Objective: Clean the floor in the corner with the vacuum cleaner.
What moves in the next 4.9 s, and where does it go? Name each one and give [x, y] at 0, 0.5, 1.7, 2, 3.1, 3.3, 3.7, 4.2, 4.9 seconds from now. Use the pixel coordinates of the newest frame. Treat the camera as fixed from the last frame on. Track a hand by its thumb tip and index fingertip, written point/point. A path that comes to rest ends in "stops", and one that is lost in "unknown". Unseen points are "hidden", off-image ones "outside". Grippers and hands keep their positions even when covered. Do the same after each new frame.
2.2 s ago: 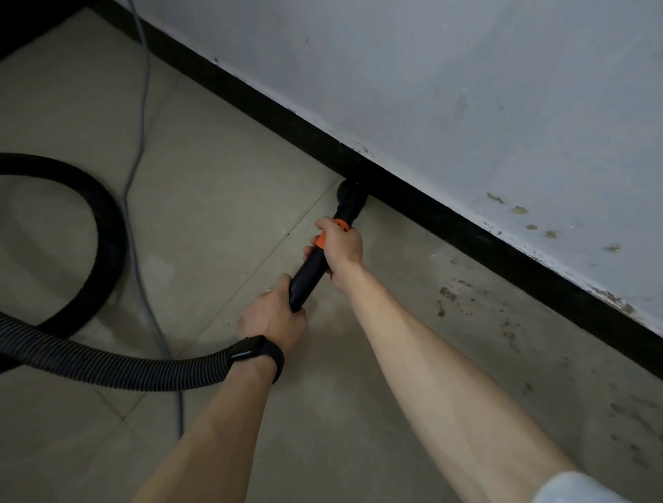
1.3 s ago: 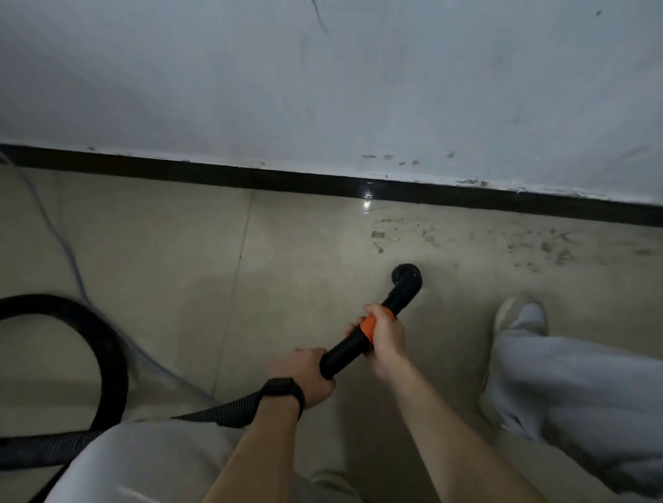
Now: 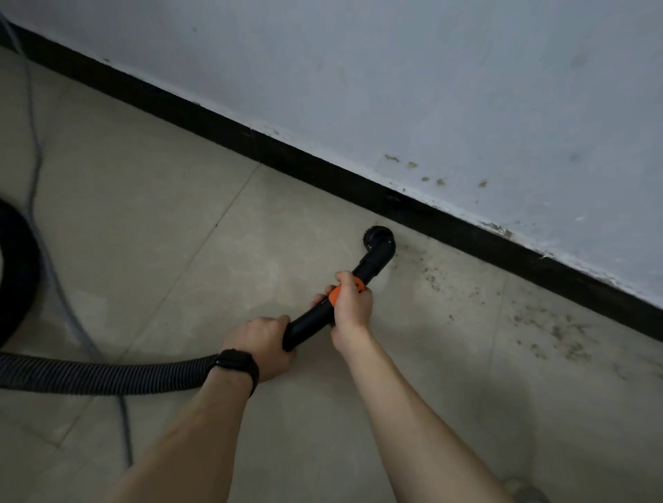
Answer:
black vacuum hose and brush wand with orange collar: [339, 295] [347, 269] [340, 333] [345, 324] [357, 271] [334, 264] [339, 320] [393, 381] [372, 350]
left hand: [294, 340]/[288, 330] [307, 318]/[303, 308] [295, 373]/[283, 357] [298, 367]/[289, 351] [319, 316]/[312, 309] [303, 319]/[299, 312] [293, 362]/[285, 355] [340, 404]/[332, 381] [328, 381]/[316, 365]
right hand: [332, 279]/[339, 282] [340, 259]/[346, 261] [339, 311]/[348, 316] [343, 303]/[352, 307] [352, 258]/[359, 260] [331, 249]/[340, 251] [340, 302]/[347, 308] [399, 360]/[402, 369] [375, 329]/[382, 335]

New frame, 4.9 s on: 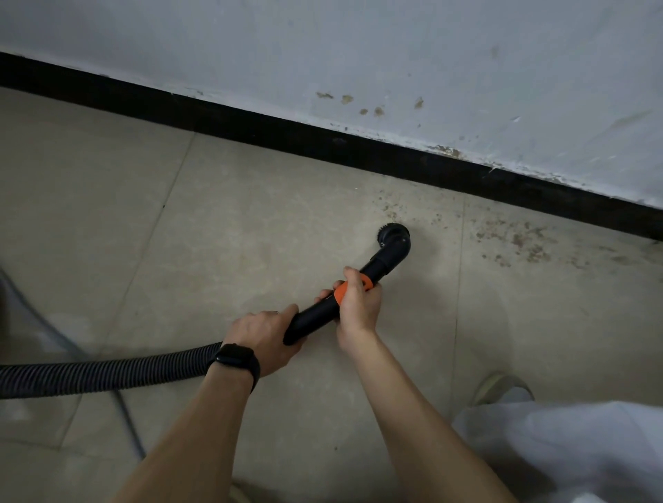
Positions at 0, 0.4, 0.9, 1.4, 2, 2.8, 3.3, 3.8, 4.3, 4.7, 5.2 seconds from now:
black vacuum hose and brush wand with orange collar: [343, 291] [339, 272] [346, 240] [325, 223] [354, 308] [368, 276] [368, 254] [385, 228] [330, 225] [357, 284] [408, 289]
left hand: [306, 329]/[292, 317] [306, 314]/[290, 305] [313, 280]/[298, 274] [297, 270]/[287, 268] [308, 341]/[303, 329] [325, 312]/[318, 300] [324, 290]/[317, 280] [345, 261]/[335, 250] [296, 272]/[292, 263] [309, 315]/[308, 305] [357, 316]/[355, 303]
right hand: [342, 272]/[350, 276] [335, 254]/[343, 257] [339, 224]/[345, 227] [319, 209]/[329, 212] [354, 287]/[361, 291] [365, 257]/[369, 265] [362, 236]/[366, 244] [381, 212]/[383, 219] [323, 208]/[330, 215] [360, 263]/[366, 271] [407, 269]/[411, 275]

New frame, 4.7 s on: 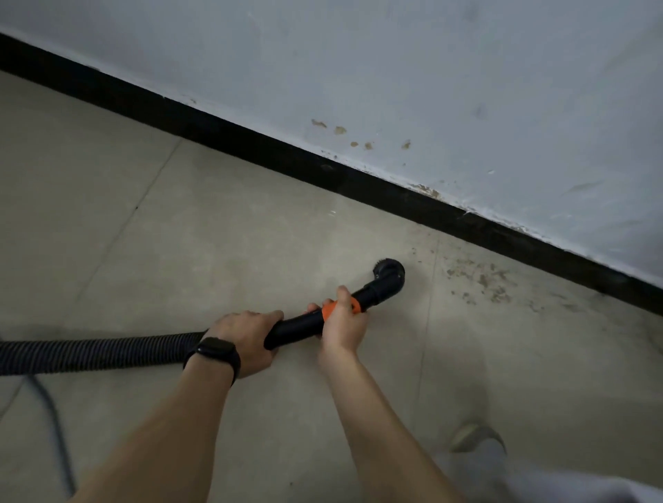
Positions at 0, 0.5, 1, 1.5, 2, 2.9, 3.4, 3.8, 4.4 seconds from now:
black vacuum hose and brush wand with orange collar: [330, 310] [380, 320] [375, 298] [380, 275] [392, 261] [400, 352] [441, 354] [420, 322] [413, 292]
left hand: [278, 338]/[279, 327] [328, 343]/[327, 329] [324, 324]/[323, 311] [333, 300]/[329, 289] [350, 294]/[347, 286] [340, 370]/[342, 354] [389, 375]/[387, 354] [372, 348]/[366, 330] [370, 321]/[362, 307]
right hand: [336, 289]/[341, 298] [381, 300]/[384, 306] [374, 275]/[376, 282] [379, 254]/[380, 262] [388, 244]/[390, 252] [404, 330]/[400, 339] [442, 332]/[441, 342] [420, 301]/[418, 308] [412, 271]/[411, 278]

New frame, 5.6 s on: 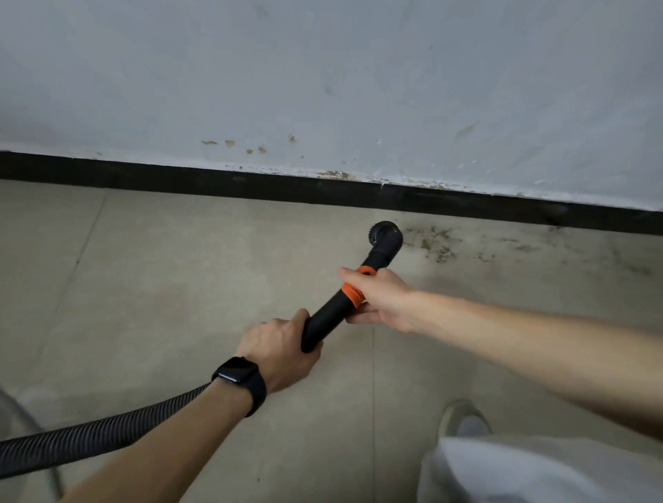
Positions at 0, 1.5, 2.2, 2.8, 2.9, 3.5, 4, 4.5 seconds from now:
black vacuum hose and brush wand with orange collar: [353, 292] [384, 335] [377, 289] [370, 266] [360, 265] [391, 334] [419, 326] [407, 315]
left hand: [321, 336]/[305, 328] [377, 378]/[348, 365] [367, 325]/[343, 324] [360, 302]/[336, 303] [351, 302]/[327, 303] [371, 373]/[348, 358] [403, 361]/[378, 351] [393, 351]/[365, 343]
right hand: [338, 272]/[351, 284] [384, 305]/[385, 315] [372, 265]/[375, 274] [365, 245]/[367, 256] [354, 244]/[357, 254] [391, 307]/[390, 317] [420, 298]/[417, 307] [406, 288]/[404, 297]

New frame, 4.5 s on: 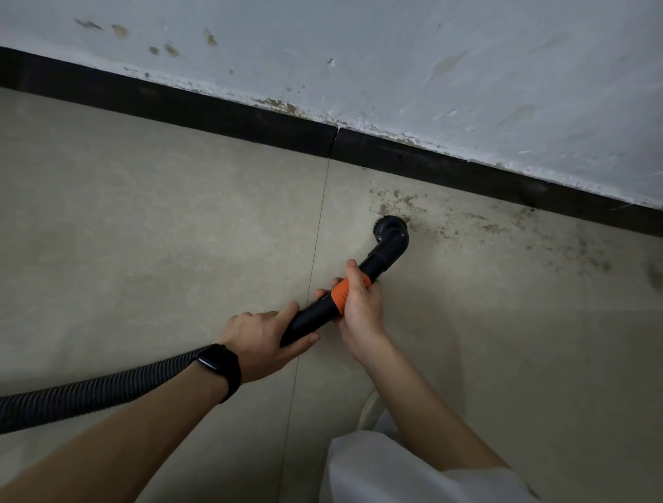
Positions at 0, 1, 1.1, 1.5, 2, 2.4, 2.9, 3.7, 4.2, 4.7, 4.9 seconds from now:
black vacuum hose and brush wand with orange collar: [343, 292] [342, 245] [340, 241] [306, 226] [333, 308] [368, 304] [365, 280] [368, 244] [324, 231] [382, 310] [394, 315]
left hand: [317, 334]/[290, 320] [318, 283]/[291, 275] [318, 277]/[290, 271] [286, 265]/[263, 264] [299, 348]/[276, 322] [339, 340]/[317, 323] [341, 317]/[316, 306] [348, 279]/[322, 273] [305, 268]/[281, 266] [351, 345]/[329, 329] [364, 350]/[341, 331]
right hand: [347, 262]/[345, 271] [343, 218]/[343, 231] [341, 213]/[341, 225] [306, 198]/[309, 213] [336, 277]/[333, 285] [377, 272]/[371, 283] [371, 250]/[370, 261] [372, 214]/[369, 227] [326, 200]/[331, 215] [389, 280]/[380, 291] [404, 286]/[394, 297]

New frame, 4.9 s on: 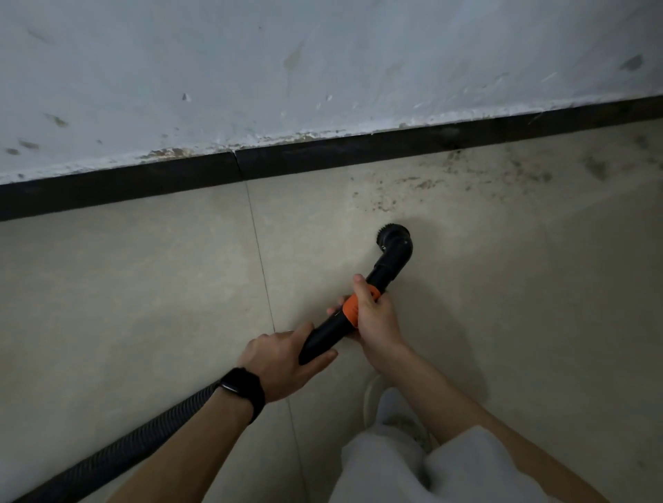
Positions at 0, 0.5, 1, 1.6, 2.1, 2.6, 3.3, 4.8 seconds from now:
black vacuum hose and brush wand with orange collar: [354, 307] [346, 284] [333, 264] [325, 236] [198, 271] outside hidden hidden
left hand: [333, 352]/[309, 342] [329, 327]/[306, 320] [319, 305]/[297, 300] [314, 279]/[290, 277] [186, 320]/[165, 328] outside unknown
right hand: [353, 276]/[352, 288] [342, 254]/[346, 265] [327, 233]/[333, 244] [319, 209]/[324, 220] [181, 244]/[203, 256] outside unknown

